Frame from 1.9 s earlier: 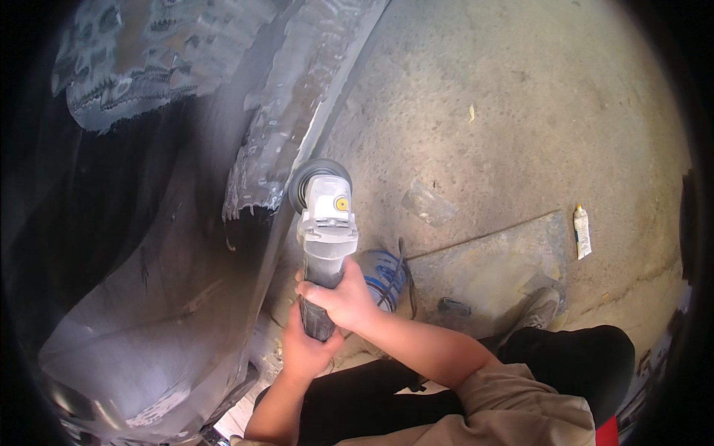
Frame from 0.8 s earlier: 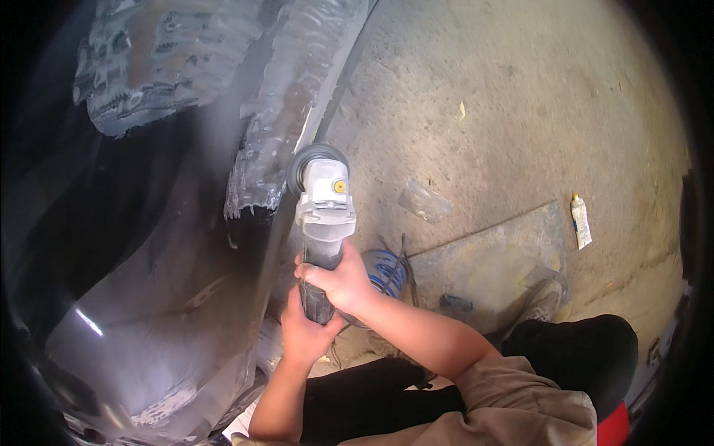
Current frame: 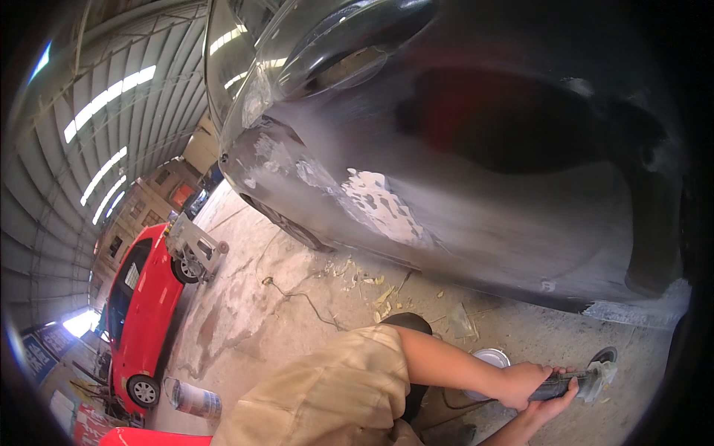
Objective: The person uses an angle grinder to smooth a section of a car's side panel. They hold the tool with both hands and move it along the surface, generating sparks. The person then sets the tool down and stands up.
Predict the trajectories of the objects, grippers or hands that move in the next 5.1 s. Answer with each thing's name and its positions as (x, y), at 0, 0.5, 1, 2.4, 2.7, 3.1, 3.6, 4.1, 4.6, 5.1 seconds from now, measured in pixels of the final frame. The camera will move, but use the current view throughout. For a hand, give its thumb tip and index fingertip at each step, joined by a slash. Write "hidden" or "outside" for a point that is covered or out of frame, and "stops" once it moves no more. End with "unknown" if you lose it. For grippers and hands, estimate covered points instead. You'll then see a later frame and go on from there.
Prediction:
grey angle grinder: (570, 384) (570, 362) (568, 328) (580, 325) (586, 326) (594, 327) (597, 323) (602, 326) (608, 326) (614, 325)
left hand: (527, 402)/(542, 374) (517, 389)/(528, 357) (517, 363)/(529, 336) (531, 359)/(540, 335) (536, 361)/(544, 339) (545, 357)/(553, 335) (549, 354)/(558, 332) (555, 356)/(562, 335) (561, 354)/(570, 334) (569, 353)/(577, 332)
right hand: (574, 378)/(570, 368) (557, 357)/(561, 351) (553, 330)/(560, 321) (567, 325)/(576, 321) (574, 326)/(580, 318) (584, 323)/(589, 320) (588, 321)/(594, 319) (594, 323)/(599, 320) (602, 323)/(606, 318) (608, 322)/(610, 314)

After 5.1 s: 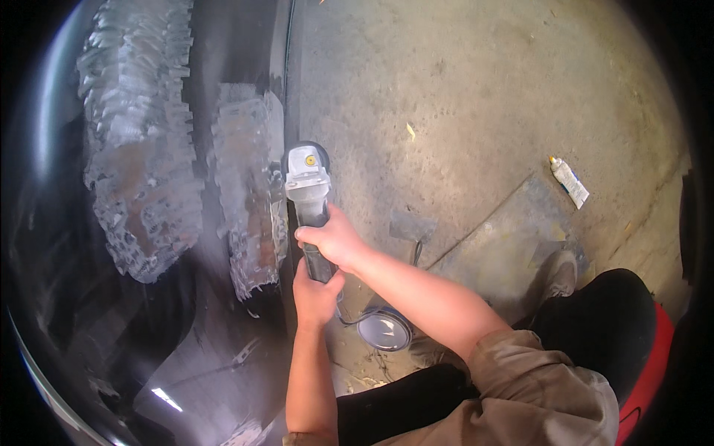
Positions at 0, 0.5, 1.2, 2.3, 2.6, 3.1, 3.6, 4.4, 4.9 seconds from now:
grey angle grinder: (310, 204) (298, 191) (351, 215) (275, 242) (250, 268) (277, 282) (301, 391) (281, 273) (347, 261)
left hand: (343, 270)/(325, 257) (337, 257)/(317, 243) (381, 274)/(346, 256) (361, 318)/(319, 274) (340, 358)/(311, 314) (354, 351)/(309, 318) (377, 365)/(296, 369) (357, 356)/(299, 308) (369, 332)/(339, 295)
right hand: (297, 235)/(300, 215) (289, 224)/(289, 204) (357, 199)/(343, 198) unknown

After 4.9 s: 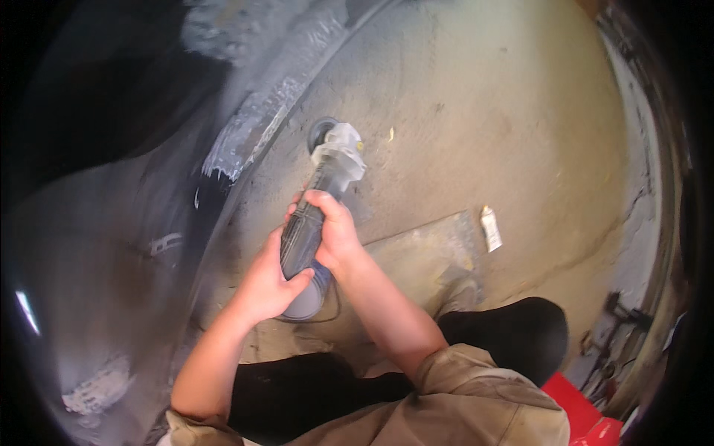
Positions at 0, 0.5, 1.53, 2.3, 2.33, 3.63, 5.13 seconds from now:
grey angle grinder: (321, 192) (288, 191) (315, 187) (294, 173) (293, 170) (299, 132) (319, 107)
left hand: (312, 273)/(290, 226) (297, 263)/(269, 236) (138, 238)/(128, 192) unknown
right hand: (309, 194)/(301, 193) (272, 210)/(274, 202) (302, 199)/(299, 187) (280, 185)/(285, 170) (278, 185)/(284, 170) (285, 141)/(288, 130) (305, 112)/(306, 104)

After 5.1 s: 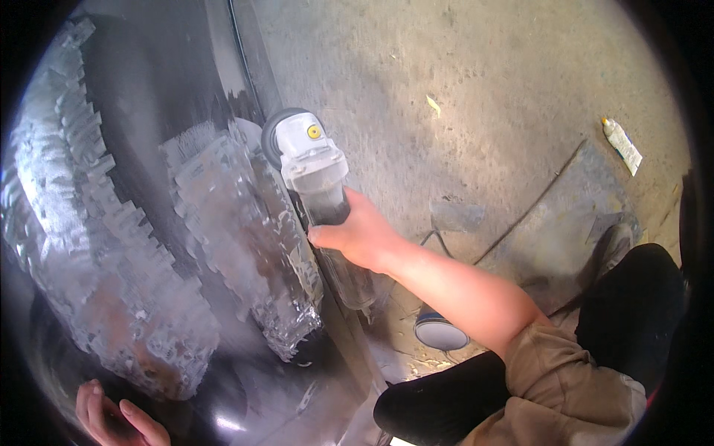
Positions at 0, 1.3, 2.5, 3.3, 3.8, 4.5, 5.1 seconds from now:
grey angle grinder: (322, 201) (310, 182) (319, 193) (334, 183) (397, 238) (422, 225) (410, 275)
black car door with sanded patches: (162, 362) (162, 362) (162, 362) (162, 362) (162, 362) (206, 308) (175, 335)
left hand: (119, 399)/(93, 382) (119, 398)/(91, 378) (119, 398)/(95, 381) (109, 394)/(84, 376) (166, 399)/(143, 395) outside outside
right hand: (311, 238)/(311, 203) (297, 218)/(296, 185) (307, 225)/(310, 190) (316, 214)/(320, 182) (388, 241)/(386, 222) (409, 249)/(409, 229) (402, 302)/(401, 279)

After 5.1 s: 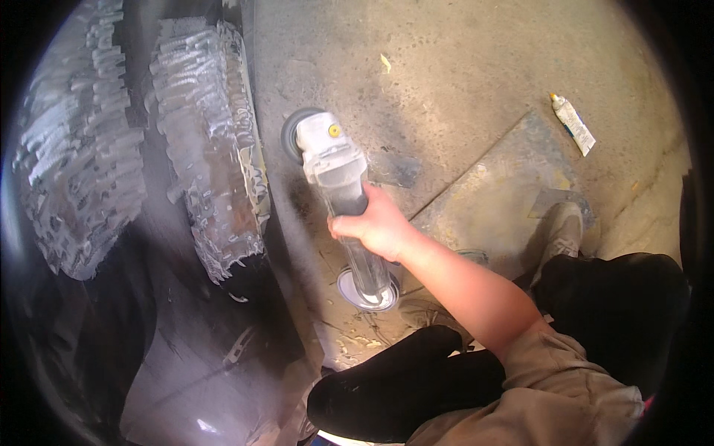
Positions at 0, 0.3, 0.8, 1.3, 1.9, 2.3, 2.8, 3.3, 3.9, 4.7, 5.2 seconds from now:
grey angle grinder: (344, 198) (320, 220) (317, 214) (310, 203) (306, 206) (308, 207) (304, 206) (294, 206) (315, 233) (313, 228) (324, 247)
black car door with sanded patches: (106, 273) (104, 276) (105, 277) (105, 278) (102, 277) (102, 275) (103, 273) (106, 268) (111, 263) stops
right hand: (332, 224)/(334, 204) (312, 246)/(311, 224) (302, 239)/(305, 216) (297, 234)/(301, 211) (293, 237)/(298, 210) (293, 240)/(301, 211) (289, 241)/(298, 207) (288, 242)/(291, 210) (310, 270)/(307, 255) (307, 259)/(300, 253) (322, 273)/(307, 260)

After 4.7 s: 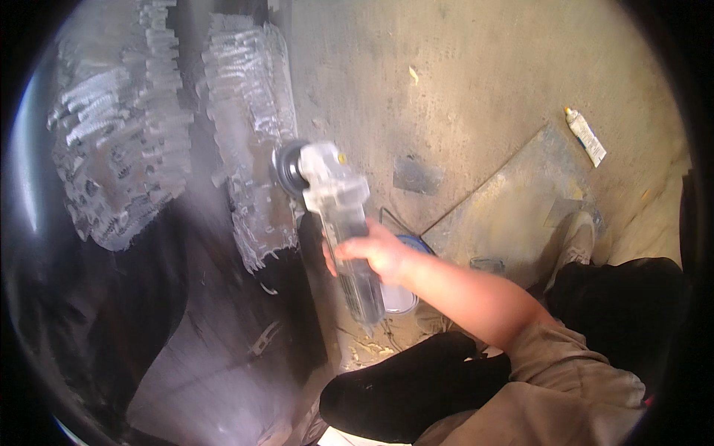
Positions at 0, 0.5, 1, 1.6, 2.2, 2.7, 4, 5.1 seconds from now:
grey angle grinder: (344, 226) (353, 246) (354, 255) (353, 225) (343, 232) (340, 219) (340, 233) (341, 248)
right hand: (337, 255)/(329, 250) (350, 271)/(335, 259) (349, 274)/(340, 266) (340, 251)/(339, 237) (332, 254)/(335, 230) (328, 243)/(330, 224) (328, 258)/(330, 233) (330, 274)/(332, 245)

